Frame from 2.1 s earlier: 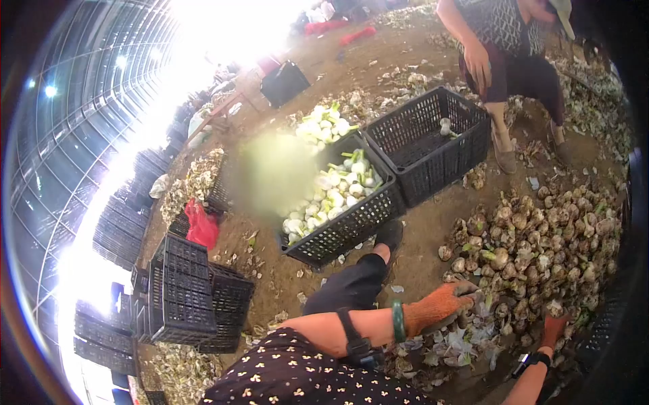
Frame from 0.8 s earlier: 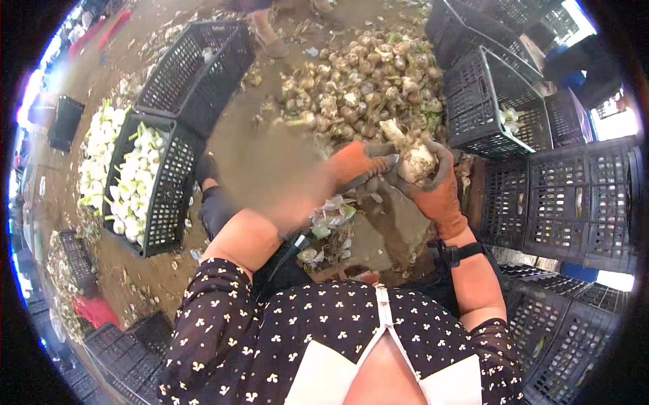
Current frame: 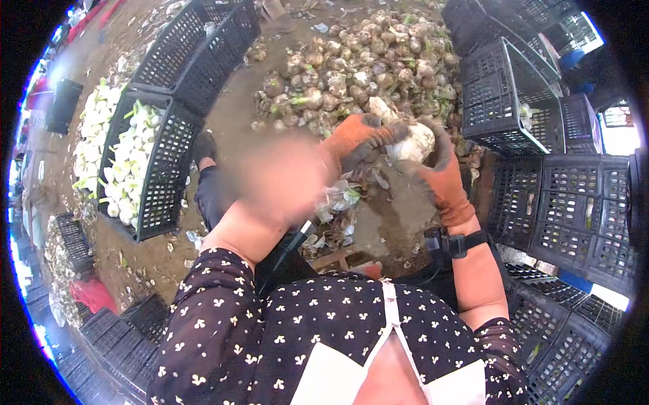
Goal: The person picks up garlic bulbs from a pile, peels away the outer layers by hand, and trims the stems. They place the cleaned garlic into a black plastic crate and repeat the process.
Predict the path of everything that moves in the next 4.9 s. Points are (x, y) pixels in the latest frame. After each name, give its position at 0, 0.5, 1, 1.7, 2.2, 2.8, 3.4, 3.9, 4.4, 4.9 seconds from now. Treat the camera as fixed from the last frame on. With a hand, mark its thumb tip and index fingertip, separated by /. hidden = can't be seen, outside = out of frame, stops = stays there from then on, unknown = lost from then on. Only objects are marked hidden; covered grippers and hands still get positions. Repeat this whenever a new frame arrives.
large garlic bulb with stem: (414, 143) (409, 129) (403, 159) (402, 136) (399, 129) (386, 128) (395, 162) (390, 152) (374, 201) (368, 146)
left hand: (396, 133)/(384, 133) (384, 127)/(384, 111) (296, 173)/(301, 154) (374, 155)/(376, 133) (372, 148)/(367, 139) (382, 142)/(372, 114) (333, 132)/(330, 118) (370, 156)/(368, 135) (366, 167)/(365, 148) (364, 176)/(366, 141)
right hand: (401, 164)/(420, 121) (438, 114)/(402, 108) (421, 128)/(397, 135) (410, 137)/(402, 124) (389, 140)/(418, 125) (401, 133)/(400, 118) (417, 127)/(388, 137) (397, 151)/(389, 137) (380, 185)/(366, 183) (434, 128)/(422, 134)

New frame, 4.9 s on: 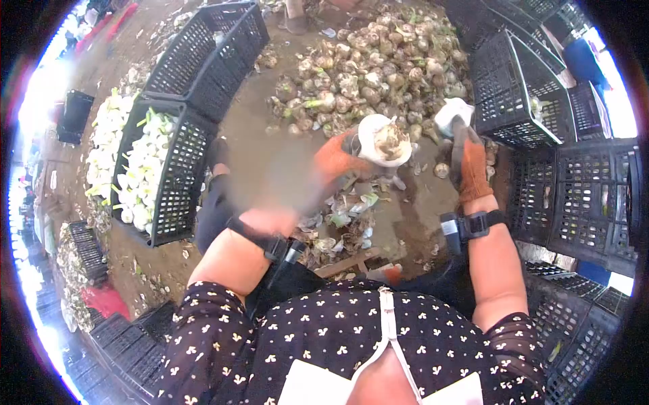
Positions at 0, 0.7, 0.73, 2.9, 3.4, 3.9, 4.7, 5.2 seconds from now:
large garlic bulb with stem: (384, 141) (372, 134) (373, 134) hidden hidden hidden hidden hidden
small garlic bulb with stem: hidden hidden hidden hidden (439, 95) (441, 164) (423, 147) (429, 142)
left hand: (381, 170)/(382, 136) (375, 157)/(363, 124) (377, 158)/(366, 124) (322, 184)/(326, 173) (359, 140)/(360, 125) (420, 162)/(419, 155) (410, 149)/(400, 147) (407, 145)/(402, 147)
right hand: (448, 121)/(436, 129) (395, 142)/(409, 140) (401, 138)/(415, 136) (440, 158)/(452, 148) (457, 98)/(444, 90) (439, 185)/(445, 141) (416, 162)/(423, 126) (426, 156)/(426, 125)

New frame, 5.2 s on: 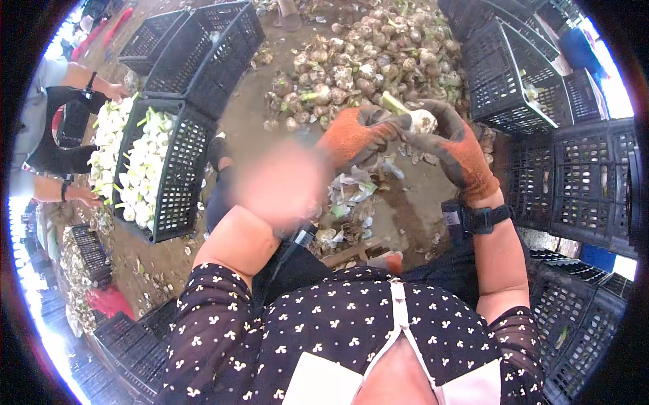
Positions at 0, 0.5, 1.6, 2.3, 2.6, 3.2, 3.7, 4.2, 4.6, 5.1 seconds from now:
small garlic bulb with stem: (421, 123) (413, 136) (406, 141) (394, 170) (400, 141) (259, 124) (243, 137) hidden hidden hidden
small metal knife: hidden hidden hidden hidden hidden hidden (263, 190) (271, 186) (310, 164) (368, 133)
left hand: (399, 126)/(395, 129) (407, 154)/(401, 145) (345, 145)/(340, 132) (376, 142)/(381, 120) (385, 163)/(388, 158) (273, 130)/(283, 136) (243, 151)/(250, 146) (275, 155)/(282, 147) (292, 166)/(296, 163) (374, 137)/(378, 131)
right hand: (418, 136)/(417, 107) (419, 118)/(400, 124) (430, 119)/(405, 122) (400, 178)/(384, 159) (401, 149)/(396, 124) (413, 151)/(406, 146) (419, 157)/(411, 151) (435, 153)/(435, 154) (404, 141)/(413, 150) (409, 117)/(404, 98)

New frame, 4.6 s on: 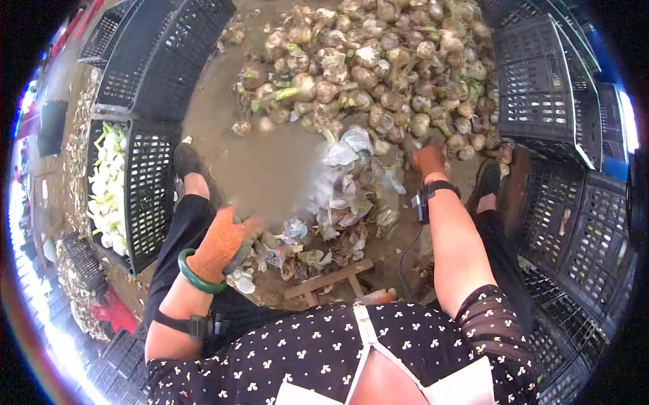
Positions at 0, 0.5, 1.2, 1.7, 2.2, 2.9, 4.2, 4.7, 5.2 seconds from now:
garlic bulb with stem: hidden (442, 180) (438, 248) (449, 227) (417, 234) (447, 264) (404, 256) (114, 168) hidden
small metal knife: (275, 247) (361, 222) hidden hidden hidden hidden hidden (226, 251) (261, 248)
left hand: (259, 218)/(265, 205) (370, 238)/(379, 210) (395, 243)/(402, 217) (373, 231)/(375, 202) (386, 231)/(407, 201) (304, 166)/(303, 157) (391, 262)/(377, 226) (166, 199)/(168, 168) (264, 224)/(275, 196)
right hand: (410, 148)/(420, 158) (435, 210)/(433, 164) (420, 268)/(456, 220) (423, 274)/(418, 237) (478, 187)/(444, 190) (481, 191)/(428, 224) (421, 262)/(417, 239) (409, 230)/(412, 194) (425, 185)/(437, 178)

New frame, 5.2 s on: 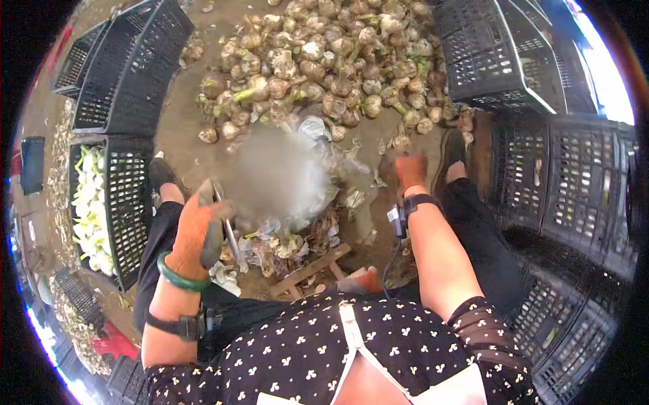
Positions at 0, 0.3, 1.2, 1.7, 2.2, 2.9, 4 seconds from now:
garlic bulb with green stem: hidden hidden (370, 193) (376, 176) (390, 154) (380, 168) (366, 190)
left hand: (227, 203)/(236, 178) (246, 209)/(254, 186) (355, 181)/(357, 164) (362, 173)/(358, 167) (331, 160)/(333, 137) (316, 173)/(306, 138) (344, 201)/(328, 157)
right hand: (389, 163)/(401, 156) (390, 159)/(399, 148) (364, 209)/(373, 158) (381, 196)/(376, 129) (438, 109)/(386, 122) (404, 124)/(362, 143) (372, 205)/(365, 179)

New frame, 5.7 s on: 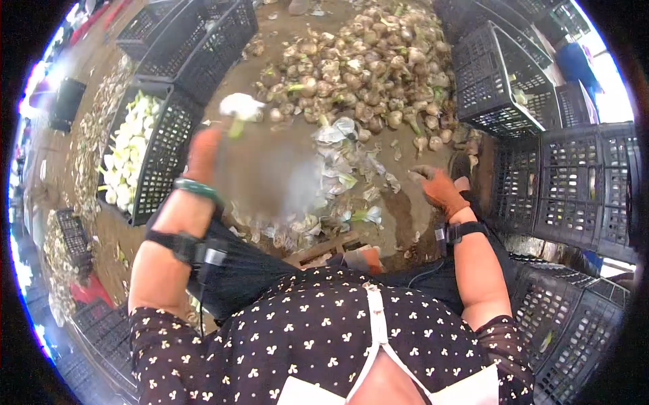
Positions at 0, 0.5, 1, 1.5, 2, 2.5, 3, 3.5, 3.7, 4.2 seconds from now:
garlic bulb with stem: hidden hidden hidden (423, 92) (374, 134) (366, 134) (370, 124) (382, 102) (384, 107) (384, 133)
small metal knife: hidden (258, 153) (273, 148) hidden hidden hidden hidden hidden hidden hidden
left hand: (231, 115)/(240, 120) (258, 127)/(263, 125) (278, 132)/(281, 137) (317, 138)/(325, 134) (352, 134)/(360, 115) (357, 133)/(359, 121) (359, 116)/(352, 117) (346, 116)/(351, 102) (361, 121)/(365, 107) (318, 140)/(323, 114)
right hand: (414, 177)/(418, 171) (403, 129)/(405, 123) (394, 135)/(393, 130) (426, 99)/(415, 83) (363, 143)/(370, 102) (357, 143)/(357, 103) (365, 148)/(369, 104) (386, 98)/(364, 94) (395, 106)/(380, 93) (407, 107)/(380, 111)

